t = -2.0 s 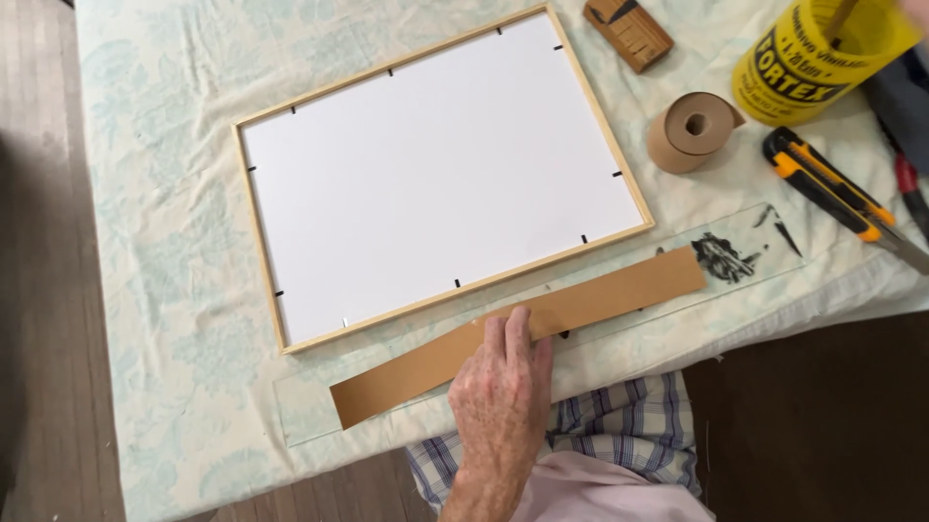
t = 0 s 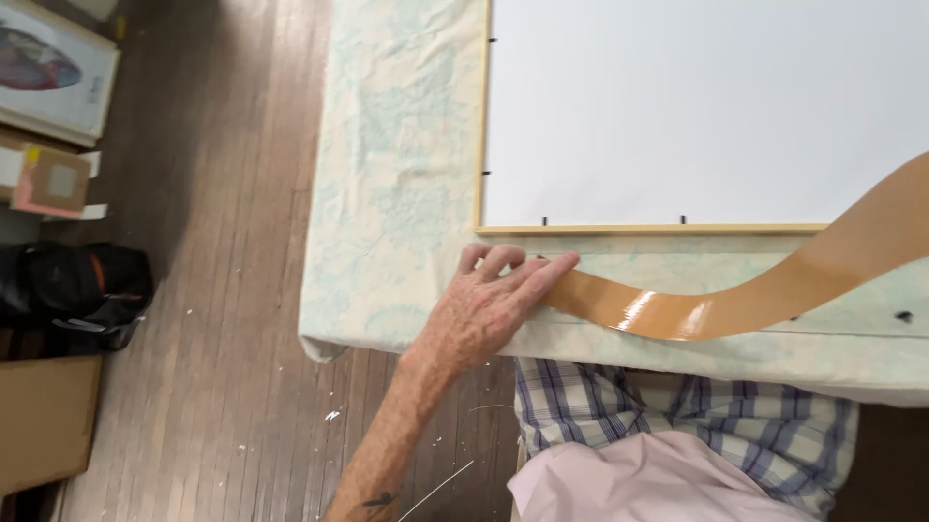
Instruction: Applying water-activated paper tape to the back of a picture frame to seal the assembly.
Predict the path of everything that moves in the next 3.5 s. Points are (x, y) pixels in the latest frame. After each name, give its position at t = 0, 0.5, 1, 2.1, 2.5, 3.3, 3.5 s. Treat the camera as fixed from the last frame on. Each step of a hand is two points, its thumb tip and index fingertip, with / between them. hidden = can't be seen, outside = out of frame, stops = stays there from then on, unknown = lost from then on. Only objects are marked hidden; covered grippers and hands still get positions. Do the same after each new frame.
brown paper tape strip: (740, 309) (754, 220) (671, 233) stops
left hand: (530, 285)/(570, 256) (485, 249)/(480, 182) (470, 229)/(469, 180) (481, 231)/(474, 194) stops

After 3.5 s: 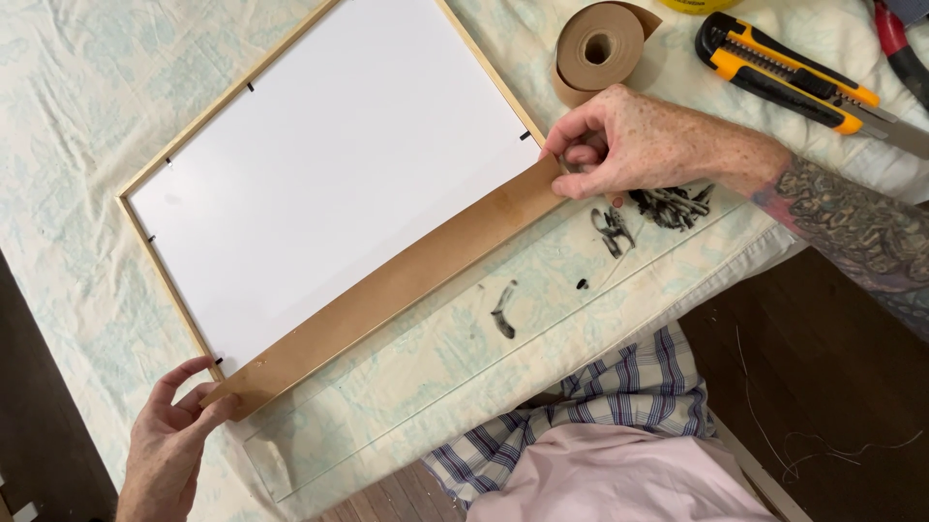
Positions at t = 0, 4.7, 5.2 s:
brown paper tape strip: (392, 287) (445, 251) (443, 262)
left hand: (230, 394)/(214, 358) (258, 412)/(268, 420) (321, 352)/(328, 361)

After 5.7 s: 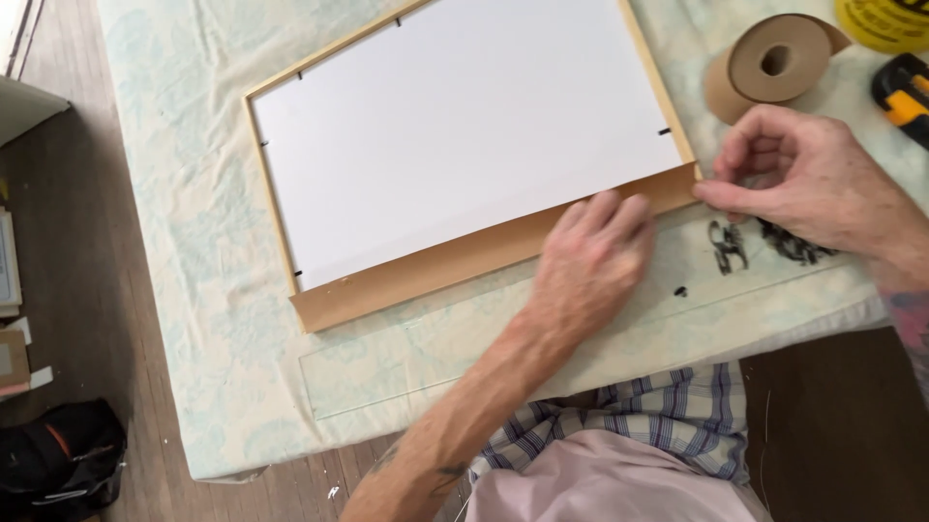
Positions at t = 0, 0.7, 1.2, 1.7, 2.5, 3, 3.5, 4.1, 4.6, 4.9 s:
brown paper tape strip: (496, 249) (525, 235) (547, 225) (547, 225) (559, 213) (561, 207) (587, 207) (548, 235) (528, 250) (537, 251)
left hand: (641, 231)/(641, 221) (355, 326)/(347, 325) (416, 466)/(395, 512) outside/(137, 490) (291, 339)/(289, 360) (305, 333)/(299, 342) (305, 337)/(311, 326) (339, 333)/(326, 318) (331, 336)/(326, 335) (334, 337)/(323, 338)

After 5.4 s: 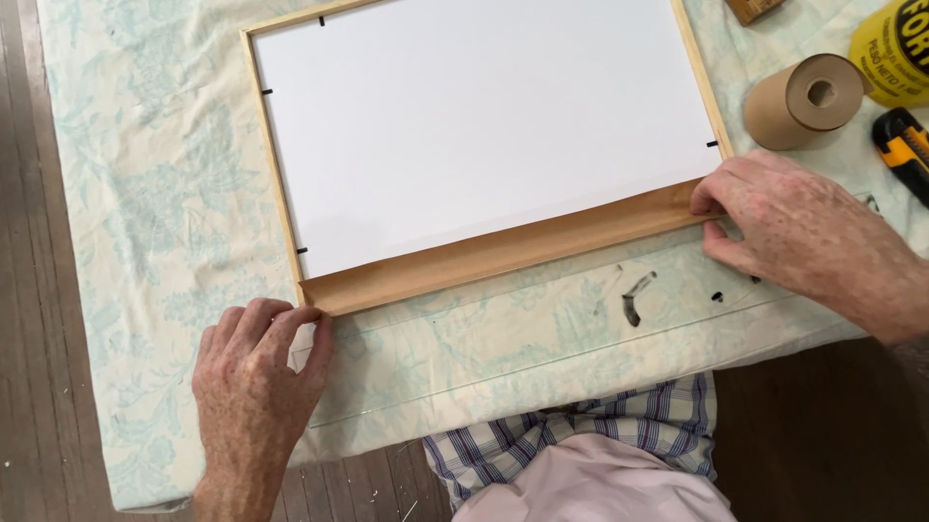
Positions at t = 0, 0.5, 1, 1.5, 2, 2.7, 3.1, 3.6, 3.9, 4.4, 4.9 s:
brown paper tape strip: (520, 248) (535, 234) (534, 230) (512, 250) (515, 265) (532, 260) (575, 224) (577, 224) (504, 260) (507, 243) (507, 243)
small wooden block: (755, 9) (755, 9) (755, 9) (755, 9) (755, 9) (755, 9) (755, 9) (755, 9) (755, 9) outside (542, 219)
left hand: (323, 318)/(312, 319) (322, 313)/(309, 306) (309, 300)/(298, 315) (325, 316)/(307, 306) (322, 315)/(310, 327) (327, 321)/(310, 313) (334, 309)/(316, 293) (332, 310)/(320, 288) (323, 312)/(316, 318) (351, 333)/(337, 312) (396, 349)/(336, 307)
right hand: (707, 234)/(709, 213) (581, 257)/(576, 236) (375, 307)/(370, 297) (541, 269)/(539, 256) (729, 233)/(730, 211) (681, 241)/(680, 222) (449, 293)/(441, 272) (416, 297)/(402, 283) (653, 249)/(643, 238) outside (574, 257)/(520, 214)

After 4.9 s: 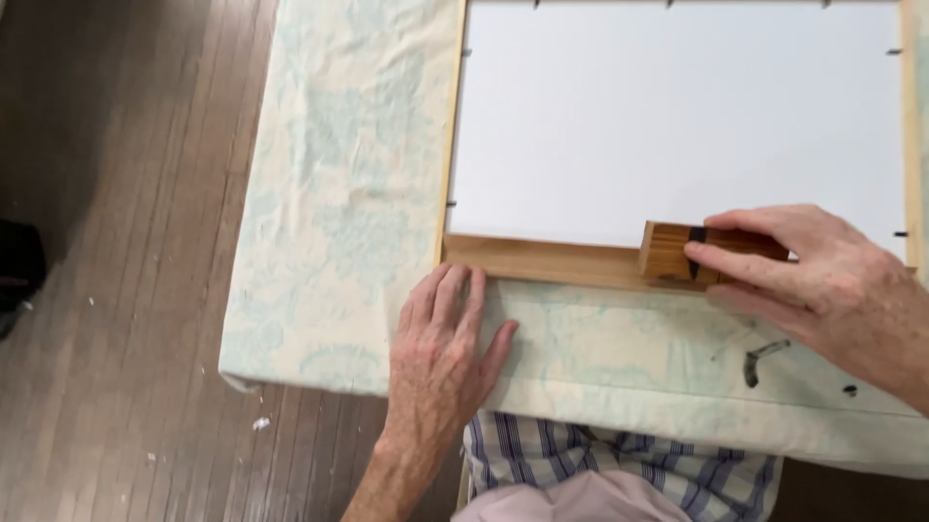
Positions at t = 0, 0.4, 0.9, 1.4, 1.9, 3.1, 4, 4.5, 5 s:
small wooden block: (711, 255) (653, 260) (488, 238) (684, 263) (856, 275) outside stops
blue-gray cloth: hidden hidden hidden hidden hidden outside (712, 259) (496, 186) (704, 220)
left hand: (515, 327)/(478, 270) (512, 330)/(470, 275) (517, 325)/(470, 268) (510, 328)/(483, 272) (506, 324)/(492, 281) (631, 359)/(595, 308) (674, 399)/(648, 332) (520, 314)/(467, 273) (513, 316)/(467, 276)
right hand: (732, 302)/(695, 243) (679, 296)/(634, 251) (503, 269)/(467, 232) (707, 298)/(677, 255) (899, 308)/(864, 257) outside (651, 276)/(600, 239) (490, 238)/(446, 250) (705, 265)/(661, 279)

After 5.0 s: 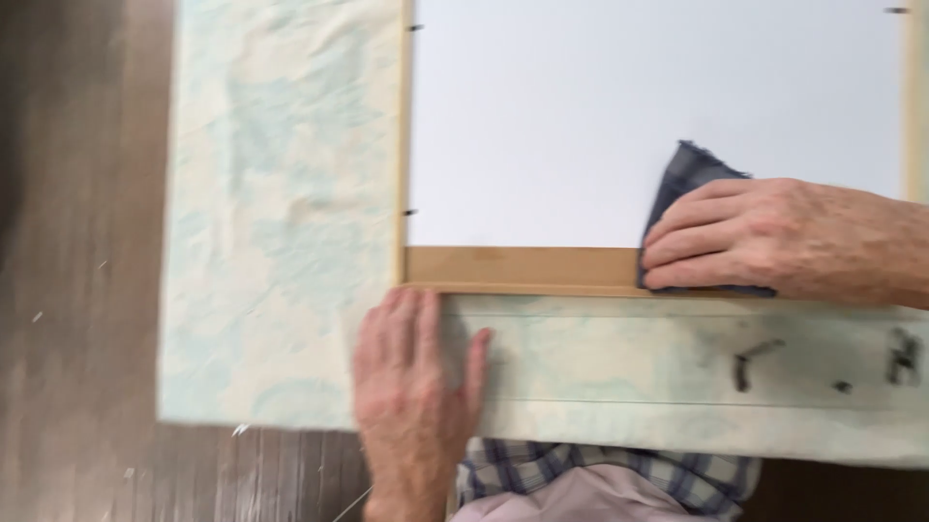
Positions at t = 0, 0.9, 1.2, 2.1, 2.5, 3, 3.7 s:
blue-gray cloth: (690, 210) outside outside outside outside (640, 314) (474, 308)
left hand: (486, 333)/(431, 292) (464, 326)/(421, 299) (448, 316)/(427, 295) (444, 315)/(425, 295) (443, 318)/(423, 300) (422, 313)/(391, 278) (403, 321)/(359, 296)
right hand: (693, 265)/(646, 281) outside outside/(894, 291) outside/(913, 260) outside/(889, 268) (664, 303)/(607, 274) (471, 285)/(429, 262)

